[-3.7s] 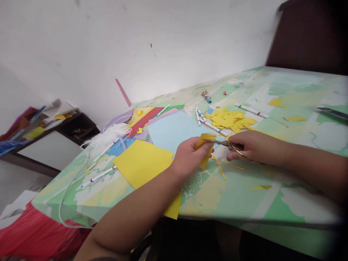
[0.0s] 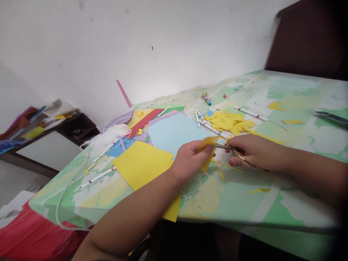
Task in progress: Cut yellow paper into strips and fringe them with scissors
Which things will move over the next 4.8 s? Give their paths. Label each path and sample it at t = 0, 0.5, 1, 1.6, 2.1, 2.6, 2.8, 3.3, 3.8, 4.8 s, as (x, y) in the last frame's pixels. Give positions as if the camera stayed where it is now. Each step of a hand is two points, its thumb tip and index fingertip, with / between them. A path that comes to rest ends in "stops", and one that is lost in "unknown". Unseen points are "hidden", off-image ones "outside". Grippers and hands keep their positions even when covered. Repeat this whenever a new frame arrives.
small yellow paper strip: (208, 148) (208, 147) (205, 148) (206, 148) (206, 148) (206, 151) (204, 152) (200, 149) stops
left hand: (215, 146)/(214, 154) (215, 146)/(214, 154) (212, 145)/(211, 152) (214, 144)/(212, 155) (213, 145)/(212, 155) (215, 147)/(213, 152) (214, 148)/(212, 151) (208, 140)/(207, 145) (210, 141)/(208, 147) (208, 141)/(208, 148)

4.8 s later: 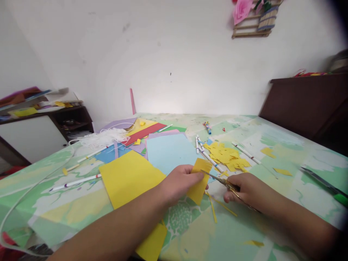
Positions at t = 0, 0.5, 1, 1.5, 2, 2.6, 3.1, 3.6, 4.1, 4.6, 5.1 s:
small yellow paper strip: (200, 179) (199, 176) (198, 174) (200, 177) (200, 176) (198, 169) (202, 173) (197, 171) (197, 170) (198, 167) (205, 174)
gold-handled scissors: (226, 183) (226, 181) (226, 180) (225, 183) (226, 183) (226, 179) (226, 180) (227, 179) (235, 163) (228, 179) (225, 180)
left hand: (207, 172)/(205, 179) (203, 170)/(203, 177) (202, 167)/(201, 175) (208, 170)/(205, 179) (209, 170)/(205, 178) (203, 167)/(202, 172) (208, 173)/(206, 176) (201, 168)/(199, 172) (200, 165)/(198, 171) (201, 166)/(200, 170) (208, 172)/(208, 177)
right hand: (220, 195)/(238, 195) (222, 193)/(234, 194) (222, 193)/(232, 194) (221, 196)/(233, 196) (220, 196)/(236, 194) (222, 190)/(234, 193) (221, 192)/(233, 193) (223, 187)/(235, 191) (234, 167)/(230, 178) (220, 187)/(238, 189) (219, 191)/(236, 192)

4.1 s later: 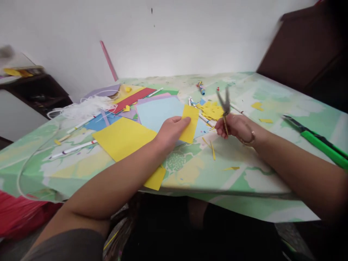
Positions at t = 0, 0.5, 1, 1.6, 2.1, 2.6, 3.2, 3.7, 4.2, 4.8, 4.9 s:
small yellow paper strip: (189, 123) (190, 121) (197, 126) (196, 125) (196, 124) (200, 122) (200, 120) (201, 118) (202, 120) (201, 115) (199, 115)
gold-handled scissors: (226, 113) (218, 130) stops
left hand: (192, 118)/(190, 125) (192, 119)/(192, 123) (200, 123)/(200, 129) (199, 121)/(198, 127) (197, 124)/(197, 127) (200, 123)/(200, 127) (199, 124)/(199, 129) (199, 123)/(199, 128) (200, 124)/(200, 129) (198, 123)/(198, 129) (197, 122)/(197, 128)
right hand: (224, 116)/(219, 128) (210, 136)/(226, 137) (209, 139)/(223, 139) (209, 140)/(223, 139) (210, 138)/(223, 139) (209, 139)/(217, 139) (209, 139)/(223, 139) (209, 140)/(216, 141) stops

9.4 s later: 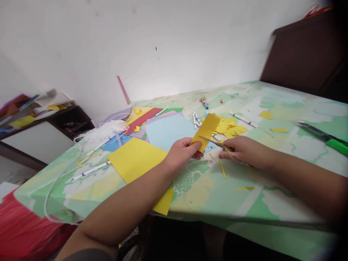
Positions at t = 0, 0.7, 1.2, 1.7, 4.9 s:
right hand: (216, 155)/(231, 155) (218, 156)/(222, 155) (216, 156)/(221, 155) (216, 157)/(224, 156) (215, 162)/(230, 161)

